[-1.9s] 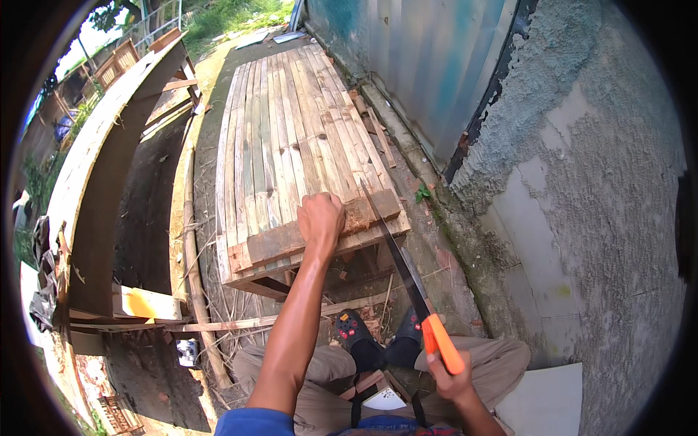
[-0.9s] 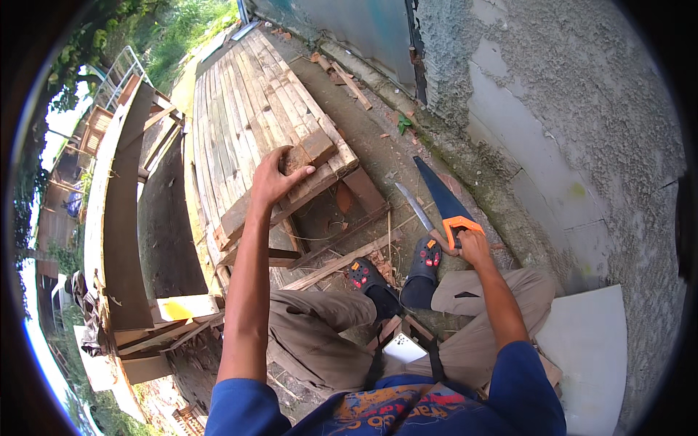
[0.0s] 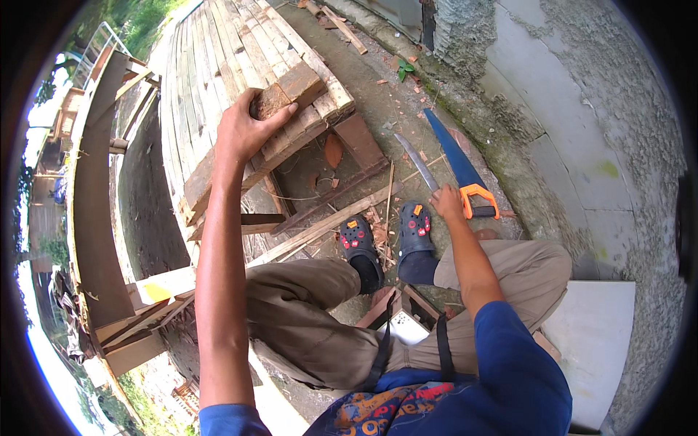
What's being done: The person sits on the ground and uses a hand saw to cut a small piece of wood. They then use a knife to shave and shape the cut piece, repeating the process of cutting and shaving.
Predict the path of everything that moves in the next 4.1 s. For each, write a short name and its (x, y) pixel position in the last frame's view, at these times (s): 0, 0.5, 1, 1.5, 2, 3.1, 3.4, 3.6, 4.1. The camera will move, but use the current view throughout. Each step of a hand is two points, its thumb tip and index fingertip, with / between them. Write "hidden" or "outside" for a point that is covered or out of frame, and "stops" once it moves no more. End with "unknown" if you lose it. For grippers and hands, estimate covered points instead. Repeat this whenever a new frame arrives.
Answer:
machete with wooden handle: (424, 171) (448, 193) (446, 179) (470, 190) (432, 212) (415, 210) (425, 217) (546, 223) (427, 220)
brown wooden beam piece: (256, 131) (249, 135) (285, 175) (382, 188) (399, 208) (407, 213) (407, 210) (404, 214) (410, 211)
left hand: (294, 109)/(260, 101) (296, 108)/(261, 107) (330, 156)/(240, 112) (409, 166)/(358, 132) (423, 220)/(394, 181) (421, 226)/(402, 193) (421, 227)/(401, 191) (422, 229)/(399, 194) (422, 232)/(405, 191)
right hand: (430, 199)/(443, 189) (445, 198)/(452, 203) (448, 214)/(448, 224) (452, 233)/(452, 241) (422, 261)/(432, 253) (415, 259)/(424, 253) (418, 268)/(422, 267) (437, 304)/(445, 291) (423, 264)/(426, 272)

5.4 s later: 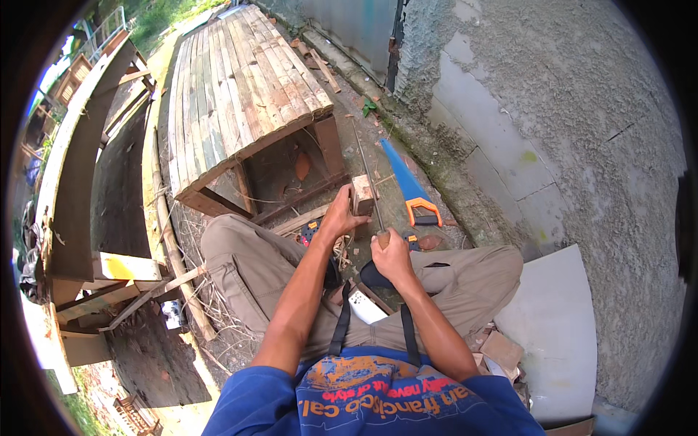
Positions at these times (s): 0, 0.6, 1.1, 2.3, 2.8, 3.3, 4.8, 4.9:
machete with wooden handle: (371, 191) (407, 146) (367, 197) (373, 197) (432, 137) (375, 197) (370, 193) (376, 170)
right hand: (376, 233)/(384, 235) (386, 209)/(390, 222) (364, 247)/(372, 249) (370, 242)/(376, 246) (379, 226)/(387, 233) (374, 235)/(384, 247) (373, 231)/(381, 243) (371, 224)/(382, 236)

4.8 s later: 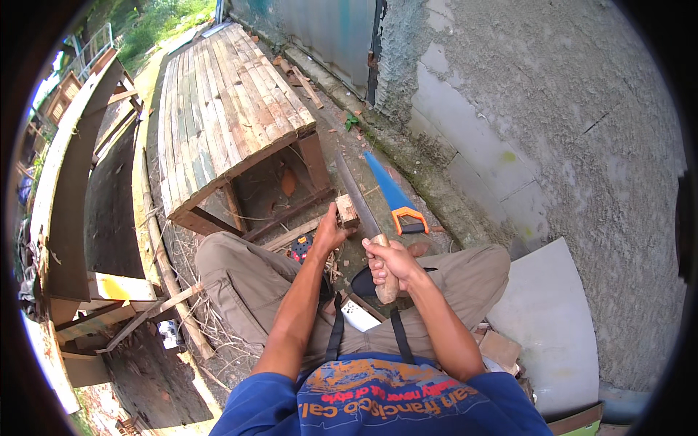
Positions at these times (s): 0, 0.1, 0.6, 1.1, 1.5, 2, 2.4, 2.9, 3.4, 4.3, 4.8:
machete with wooden handle: (361, 207) (366, 185) (359, 208) (349, 215) (357, 205) (345, 211) (330, 216) (357, 219) (326, 202) (302, 216) (325, 222)
brown wooden beam piece: (347, 214) (348, 212) (352, 214) (340, 219) (343, 217) (334, 213) (339, 221) (329, 223) (331, 223) stops
left hand: (357, 228)/(343, 205) (355, 227)/(340, 205) (358, 230)/(345, 207) (326, 218)/(333, 202) (333, 213)/(326, 207) (324, 213)/(317, 207) (322, 220)/(316, 213) (307, 223)/(304, 215) stops
right hand: (365, 243)/(374, 255) (362, 237)/(374, 248) (364, 252)/(372, 260) (347, 259)/(354, 266) (355, 253)/(362, 261) (349, 259)/(353, 272) (344, 257)/(354, 265) (349, 251)/(356, 262) (342, 258)/(345, 255) (333, 265)/(340, 265) (341, 262)/(349, 264)

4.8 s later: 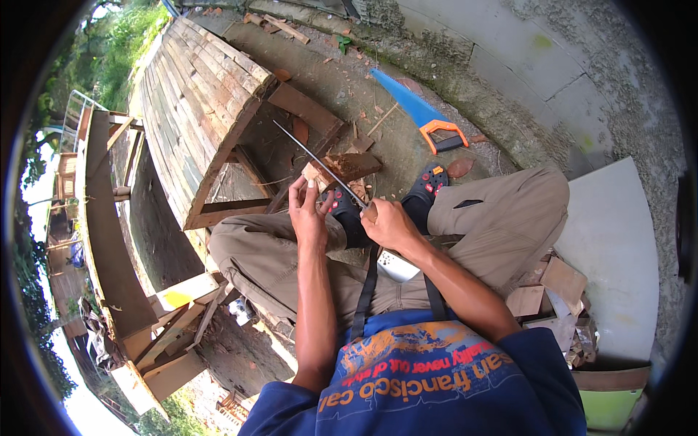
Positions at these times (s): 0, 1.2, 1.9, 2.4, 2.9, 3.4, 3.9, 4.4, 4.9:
machete with wooden handle: (330, 174) (343, 172) (348, 162) (308, 172) (321, 154) (331, 166) (358, 152) (354, 154) (372, 151)
brown wooden beam piece: (342, 168) (334, 170) (331, 168) (335, 168) (337, 163) (338, 162) (335, 166) (334, 170) (344, 148)
left hand: (311, 183)/(307, 176) (298, 186)/(298, 178) (287, 187)/(288, 178) (290, 187)/(285, 176) (296, 180)/(289, 167) (297, 176)/(290, 165) (287, 179)/(283, 166) (285, 182)/(279, 168) (323, 148)/(313, 139)
right hand: (360, 214)/(372, 213) (352, 215)/(370, 224) (359, 202)/(374, 212) (342, 220)/(352, 220) (350, 207)/(358, 201) (350, 217)/(371, 226) (359, 194)/(374, 210) (356, 196)/(369, 210) (367, 186)/(374, 201)

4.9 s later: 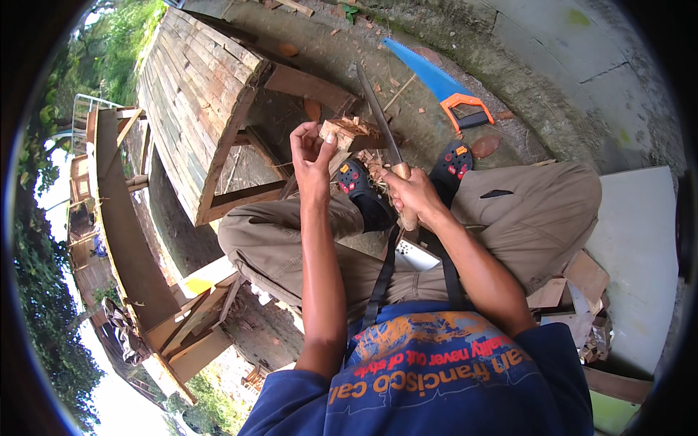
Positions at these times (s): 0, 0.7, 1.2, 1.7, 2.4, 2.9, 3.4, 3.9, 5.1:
machete with wooden handle: (386, 133) (387, 128) (387, 111) (367, 138) (377, 129) (384, 129) (368, 136) (357, 124) (362, 89)
brown wooden beam piece: (353, 133) (352, 109) (364, 128) (367, 146) (369, 138) (340, 140) (356, 139) (361, 141) (359, 144)
left hand: (330, 135)/(318, 125) (325, 85)/(322, 91) (338, 115)/(332, 112) (347, 132)/(345, 124) (348, 125)/(343, 121) (301, 132)/(307, 133) (330, 128)/(331, 130) (339, 130)/(340, 131) (338, 134)/(338, 133)
right hand: (382, 172)/(390, 187) (383, 168)/(392, 183) (391, 170)/(400, 176) (378, 197)/(397, 198) (387, 192)/(401, 192) (391, 186)/(408, 189) (382, 194)/(400, 194) (367, 201)/(382, 198) (371, 193)/(387, 202)

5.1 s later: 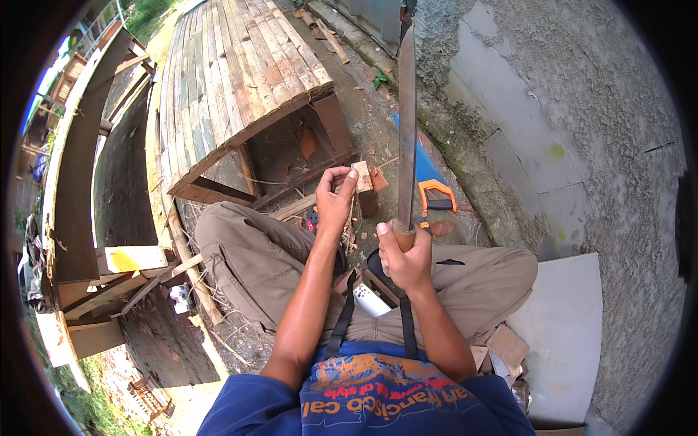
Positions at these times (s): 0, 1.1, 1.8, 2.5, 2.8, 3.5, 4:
machete with wooden handle: (407, 147) (377, 173) (429, 138) (396, 161) (355, 191) (380, 188) (366, 197)
brown wooden beam piece: (365, 187) (355, 184) (354, 189) (350, 188) (334, 193) (329, 199) (326, 203)
left hand: (354, 172)/(351, 172) (338, 170)/(328, 165) (336, 175)/(320, 169) (324, 174)/(316, 169) (296, 180)/(299, 177) unknown
right hand: (379, 227)/(385, 239) (367, 228)/(374, 243) (391, 218)/(394, 235) (372, 231)/(377, 234) (351, 240)/(361, 255) (368, 220)/(372, 240) (356, 229)/(360, 241)

